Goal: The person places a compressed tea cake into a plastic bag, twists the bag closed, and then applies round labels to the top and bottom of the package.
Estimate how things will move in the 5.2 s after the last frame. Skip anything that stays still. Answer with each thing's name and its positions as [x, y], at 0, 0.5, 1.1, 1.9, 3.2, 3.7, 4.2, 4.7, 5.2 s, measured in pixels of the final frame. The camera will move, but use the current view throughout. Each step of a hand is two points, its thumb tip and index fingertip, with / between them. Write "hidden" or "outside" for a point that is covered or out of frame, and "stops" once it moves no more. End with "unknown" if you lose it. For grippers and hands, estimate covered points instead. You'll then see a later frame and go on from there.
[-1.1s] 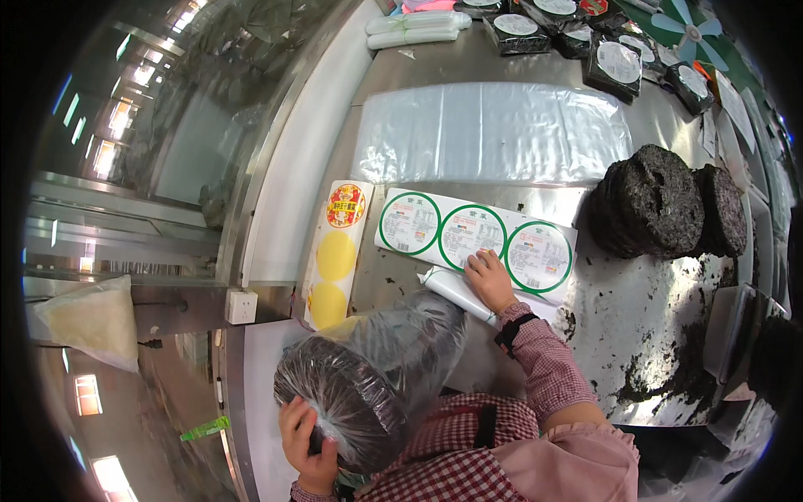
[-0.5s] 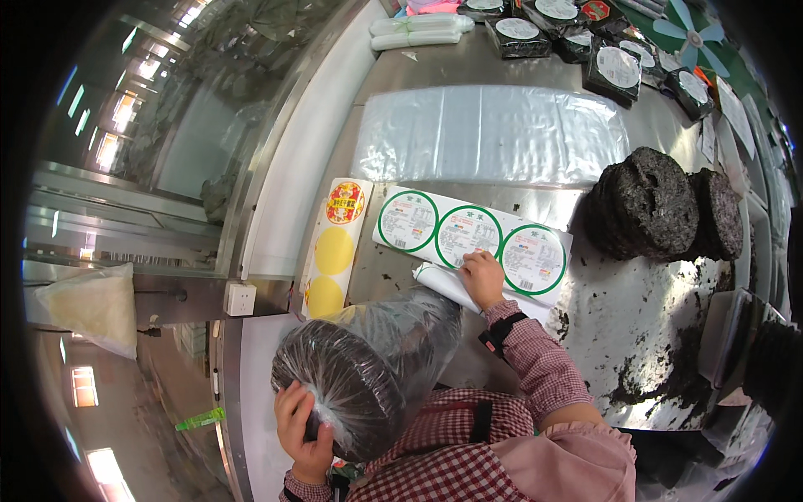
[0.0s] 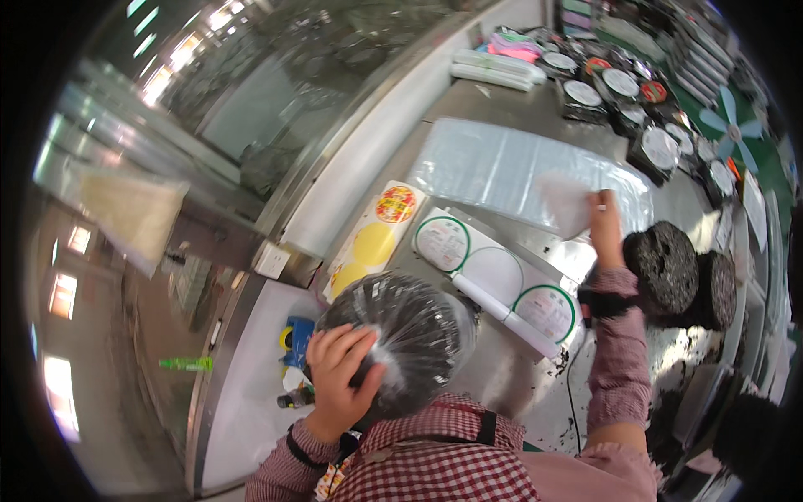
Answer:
plastic-wrapped stack of dark round cakes: [397, 341] [403, 345] [415, 339] [423, 350] [428, 343] [439, 267] [419, 322] [385, 342] [402, 324]
round white label with green rim: [567, 205] [418, 350] [414, 356] [430, 347] [439, 337] [456, 159] hidden hidden hidden
left hand: [378, 367]/[373, 338] [409, 368]/[400, 343] [424, 366]/[407, 334] [441, 378]/[424, 345] [448, 370]/[432, 292] [380, 253]/[399, 255] [365, 321]/[379, 275] [383, 356]/[388, 310] [366, 274]/[367, 263]
right hand: [588, 198]/[590, 201] [461, 403]/[450, 360] [426, 372]/[401, 338] [477, 301]/[467, 292] [445, 393]/[460, 295] [468, 290]/[504, 272] [492, 331]/[491, 333] [392, 361]/[398, 330] [413, 356]/[421, 314]

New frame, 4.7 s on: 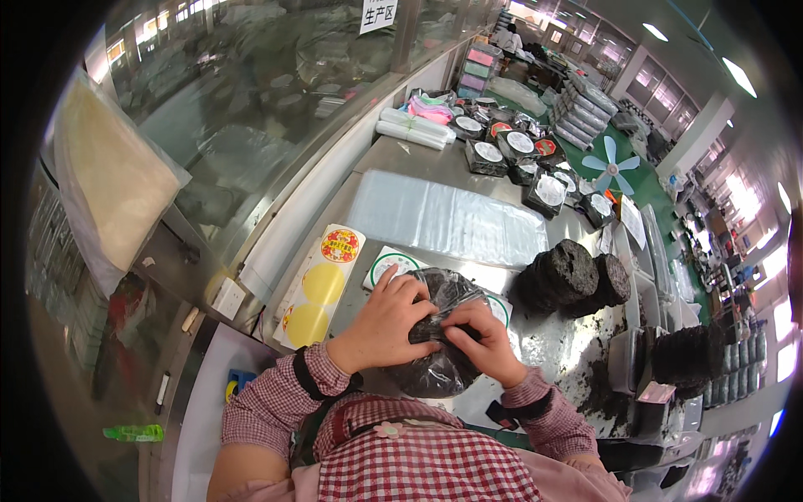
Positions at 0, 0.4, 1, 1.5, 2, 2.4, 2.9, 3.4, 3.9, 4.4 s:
plastic-wrapped stack of dark round cakes: [434, 334] [435, 321] [437, 307] [429, 294] [430, 295] [431, 295] [435, 301] [441, 313] [435, 322] [479, 320]
round red and yellow label: [340, 246] [340, 246] [340, 246] [338, 245] [333, 246] [337, 243] [317, 182] [475, 294] [476, 305] [518, 302]
left hand: [434, 347]/[432, 307] [377, 292]/[374, 283] [358, 266]/[358, 263] [360, 272]/[359, 272] [353, 268]/[351, 267] [348, 259]/[343, 259] [302, 198]/[300, 202] [416, 347]/[418, 337] [452, 343]/[458, 295] [420, 315]/[400, 267]
right hand: [445, 348]/[446, 320] [452, 343]/[456, 307] [459, 332]/[464, 299] [452, 321]/[456, 288] unknown

